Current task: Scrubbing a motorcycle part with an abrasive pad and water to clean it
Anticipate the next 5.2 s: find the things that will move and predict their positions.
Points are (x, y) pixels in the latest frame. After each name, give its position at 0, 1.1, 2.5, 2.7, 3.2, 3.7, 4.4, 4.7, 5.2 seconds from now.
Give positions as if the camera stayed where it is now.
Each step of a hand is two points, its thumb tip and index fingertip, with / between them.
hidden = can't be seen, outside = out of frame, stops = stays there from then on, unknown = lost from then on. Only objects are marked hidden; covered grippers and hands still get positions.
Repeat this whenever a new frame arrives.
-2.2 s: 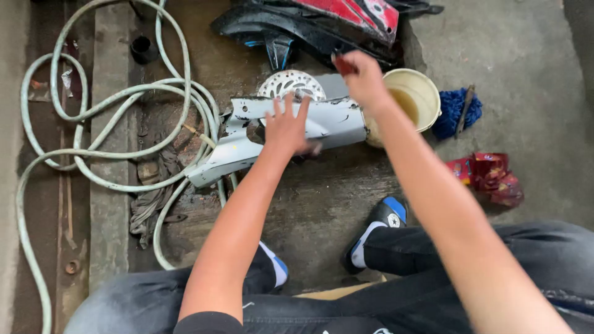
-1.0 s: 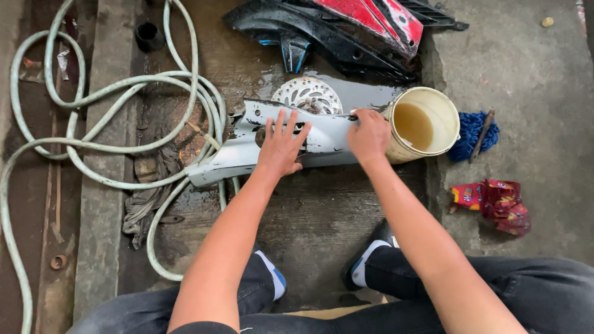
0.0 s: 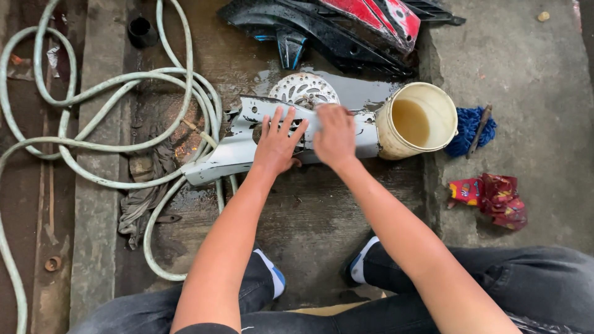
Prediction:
small reddish-brown abrasive pad: (347, 113) hidden hidden hidden hidden (340, 120) (357, 113) (345, 111) (326, 108)
right hand: (321, 130)/(314, 111) (332, 131)/(325, 115) (342, 125)/(337, 110) (329, 128)/(325, 111) (320, 136)/(314, 115) (322, 138)/(319, 115) (352, 124)/(356, 107) (320, 131)/(311, 113) (319, 128)/(307, 112)

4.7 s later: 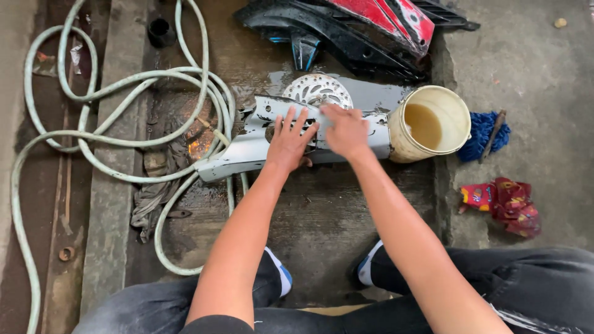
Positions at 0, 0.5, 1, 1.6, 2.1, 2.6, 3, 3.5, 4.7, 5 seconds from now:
small reddish-brown abrasive pad: (357, 111) (338, 108) (318, 104) (314, 94) (303, 93) (283, 89) (276, 96) (268, 87) hidden hidden
right hand: (332, 130)/(323, 112) (331, 127)/(320, 111) (321, 123)/(308, 111) (309, 111)/(294, 102) (298, 110)/(285, 105) (280, 107)/(268, 99) (278, 115)/(263, 107) (271, 106)/(255, 97) (292, 116)/(280, 107) (276, 104)/(267, 93)

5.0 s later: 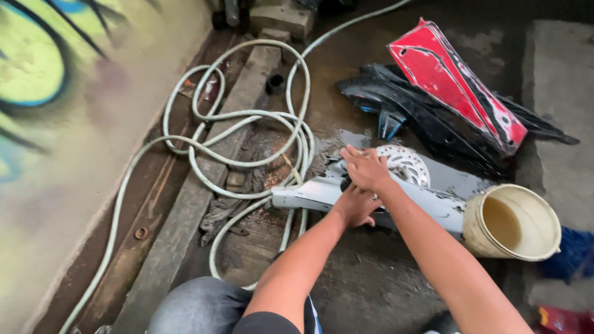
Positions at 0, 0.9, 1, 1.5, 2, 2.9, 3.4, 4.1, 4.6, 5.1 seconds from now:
small reddish-brown abrasive pad: hidden hidden hidden (404, 176) (422, 195) (420, 197) (409, 202) (403, 204) (405, 206) (433, 204)
left hand: (371, 226)/(385, 199) (371, 225)/(378, 198) (368, 223)/(376, 192) (365, 220)/(382, 191) (365, 220)/(387, 189) (366, 221)/(385, 189) (365, 220)/(383, 190) (364, 218)/(379, 182) (362, 214)/(384, 180) (367, 217)/(386, 182)
right hand: (350, 164)/(343, 153) (360, 166)/(353, 154) (368, 172)/(360, 160) (391, 186)/(386, 170) (405, 200)/(403, 182) (400, 204)/(399, 183) (394, 220)/(400, 196) (380, 213)/(386, 191) (382, 212)/(390, 192) (394, 208)/(399, 188)

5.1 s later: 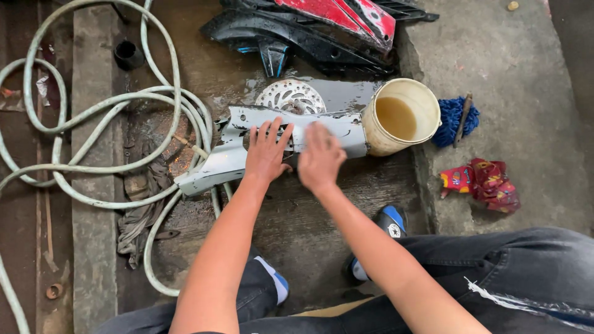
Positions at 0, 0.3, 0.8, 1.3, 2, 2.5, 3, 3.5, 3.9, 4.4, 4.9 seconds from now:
small reddish-brown abrasive pad: (340, 129) (355, 121) (353, 116) (337, 122) (314, 130) hidden hidden hidden hidden (314, 156) (307, 157)
left hand: (287, 166)/(290, 125) (288, 167)/(286, 122) (287, 167)/(285, 122) (286, 165)/(286, 123) (285, 169)/(284, 124) (276, 171)/(285, 125) (273, 170)/(285, 124) (271, 170)/(283, 124) (269, 168)/(282, 123) stops
right hand: (307, 148)/(304, 125) (338, 136)/(345, 113) (333, 129)/(339, 108) (322, 133)/(327, 110) (302, 153)/(299, 128) (320, 158)/(330, 132) (334, 157)/(354, 136) (327, 158)/(347, 138) (289, 176)/(302, 150) (292, 178)/(308, 151) (289, 183)/(286, 153)

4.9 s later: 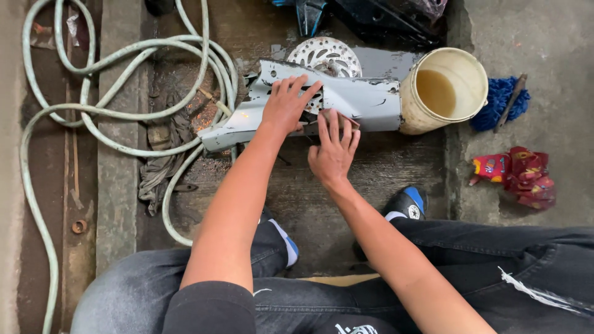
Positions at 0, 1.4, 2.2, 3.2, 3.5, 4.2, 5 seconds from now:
small reddish-brown abrasive pad: (342, 121) (391, 88) (360, 94) (365, 110) (367, 115) hidden hidden
right hand: (318, 147)/(319, 114) (370, 104)/(380, 78) (340, 117)/(340, 89) (358, 122)/(371, 94) (340, 132)/(356, 103) (375, 125)/(410, 112) (337, 122)/(340, 96)

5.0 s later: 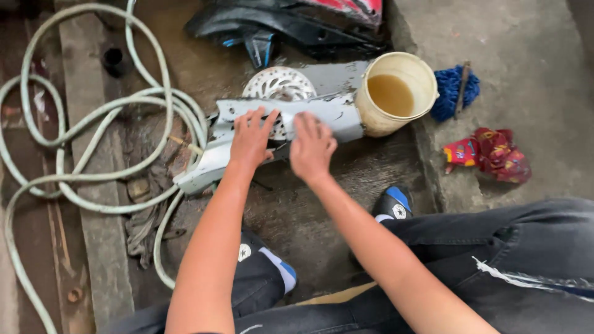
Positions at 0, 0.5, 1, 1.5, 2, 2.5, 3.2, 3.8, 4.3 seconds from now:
small reddish-brown abrasive pad: hidden hidden hidden hidden (338, 108) (338, 106) (291, 111) (316, 118) hidden
left hand: (268, 158)/(275, 112) (269, 157)/(269, 111) stops
right hand: (297, 141)/(295, 117) (305, 124)/(298, 101) (312, 115)/(306, 99) (317, 122)/(316, 98) (323, 130)/(328, 102) (321, 126)/(327, 103) (281, 130)/(271, 114) (298, 134)/(302, 111) (304, 136)/(322, 115)

